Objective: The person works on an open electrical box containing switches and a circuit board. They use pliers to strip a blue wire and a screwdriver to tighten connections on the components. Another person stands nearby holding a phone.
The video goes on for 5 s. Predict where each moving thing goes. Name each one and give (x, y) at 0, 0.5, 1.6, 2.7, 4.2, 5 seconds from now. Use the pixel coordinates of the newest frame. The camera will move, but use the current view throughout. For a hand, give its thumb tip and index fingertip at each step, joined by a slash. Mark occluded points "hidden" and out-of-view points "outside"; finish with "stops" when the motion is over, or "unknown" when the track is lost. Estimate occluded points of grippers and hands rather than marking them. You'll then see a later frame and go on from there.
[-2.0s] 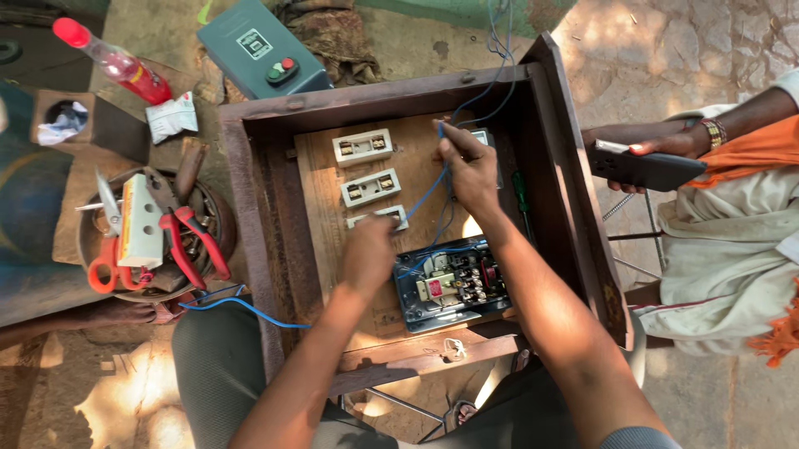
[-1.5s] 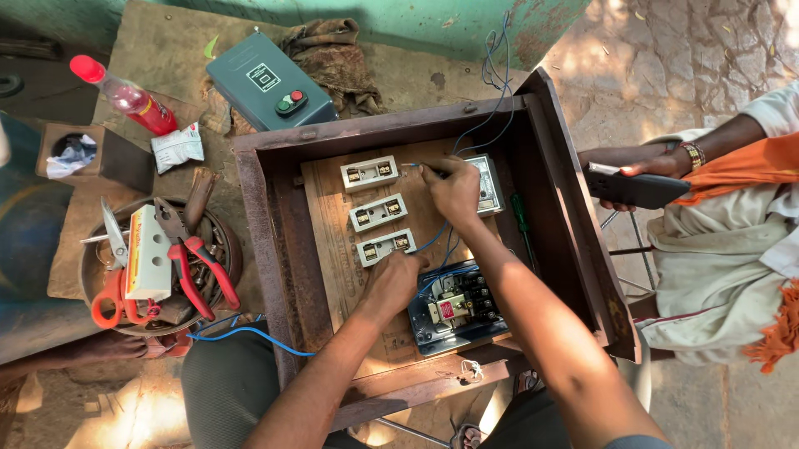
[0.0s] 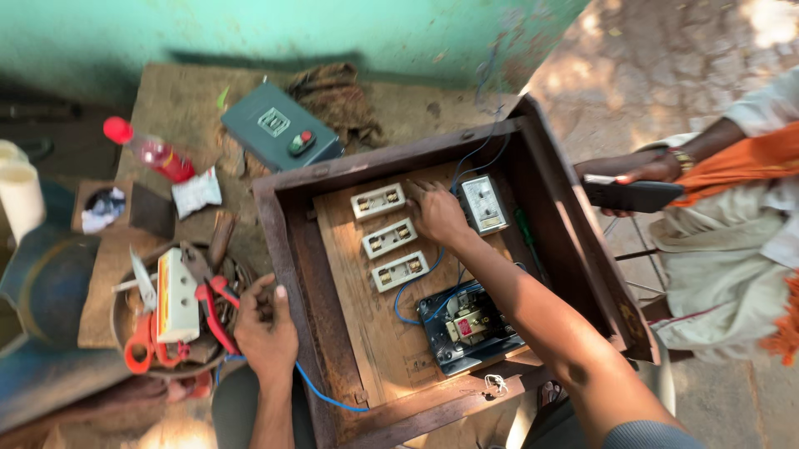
green-handled screwdriver: (526, 233) hidden (496, 202) (402, 170) (399, 152) (397, 154)
left hand: (279, 288)/(268, 278) (270, 293)/(259, 281) (386, 195)/(382, 185) (409, 179)/(404, 172) (410, 187)/(399, 144) (388, 125)/(407, 138)
right hand: (412, 199)/(408, 182) (514, 237)/(515, 236) (507, 208)/(517, 178) (418, 165)/(395, 148) (395, 162)/(423, 170) (416, 210)/(413, 202)

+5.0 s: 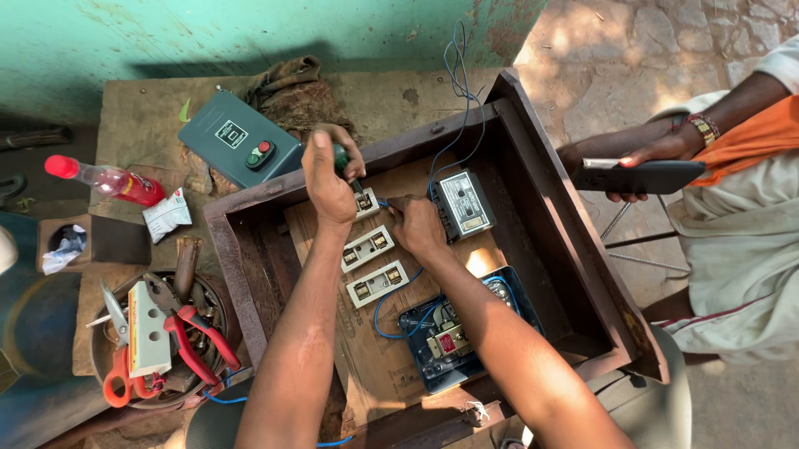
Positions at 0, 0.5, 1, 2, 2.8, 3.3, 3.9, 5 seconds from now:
left hand: (324, 137)/(353, 147) (342, 148)/(346, 146) (332, 128)/(346, 151) (335, 141)/(354, 148) (364, 156)/(367, 139) (358, 150)/(355, 126) (345, 146)/(369, 136) (327, 132)/(350, 162)
right hand: (392, 214)/(389, 206) (390, 206)/(382, 190) (392, 208)/(380, 192) (386, 204)/(382, 193) (377, 202)/(379, 180) (360, 190)/(364, 181) (353, 192)/(359, 181) (359, 195)/(357, 184)

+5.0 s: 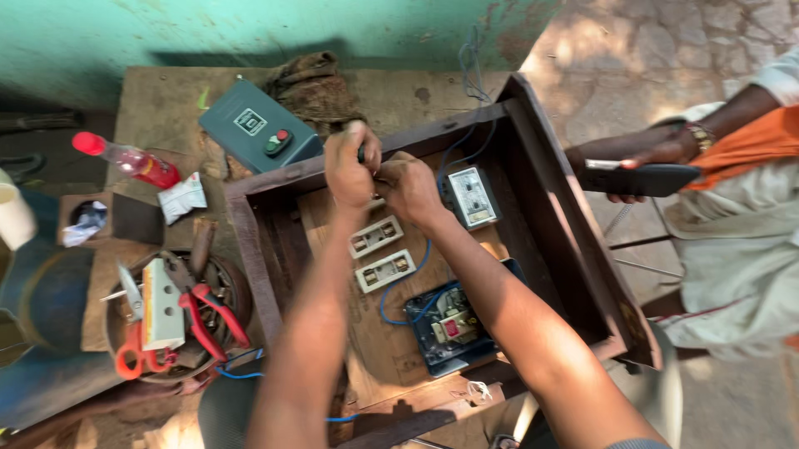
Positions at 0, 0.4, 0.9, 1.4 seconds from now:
green-handled screwdriver: (366, 162) (376, 169) (378, 153) (380, 141)
left hand: (350, 119)/(370, 149) (368, 138)/(384, 166) (371, 126)/(378, 152) (391, 135)/(399, 138)

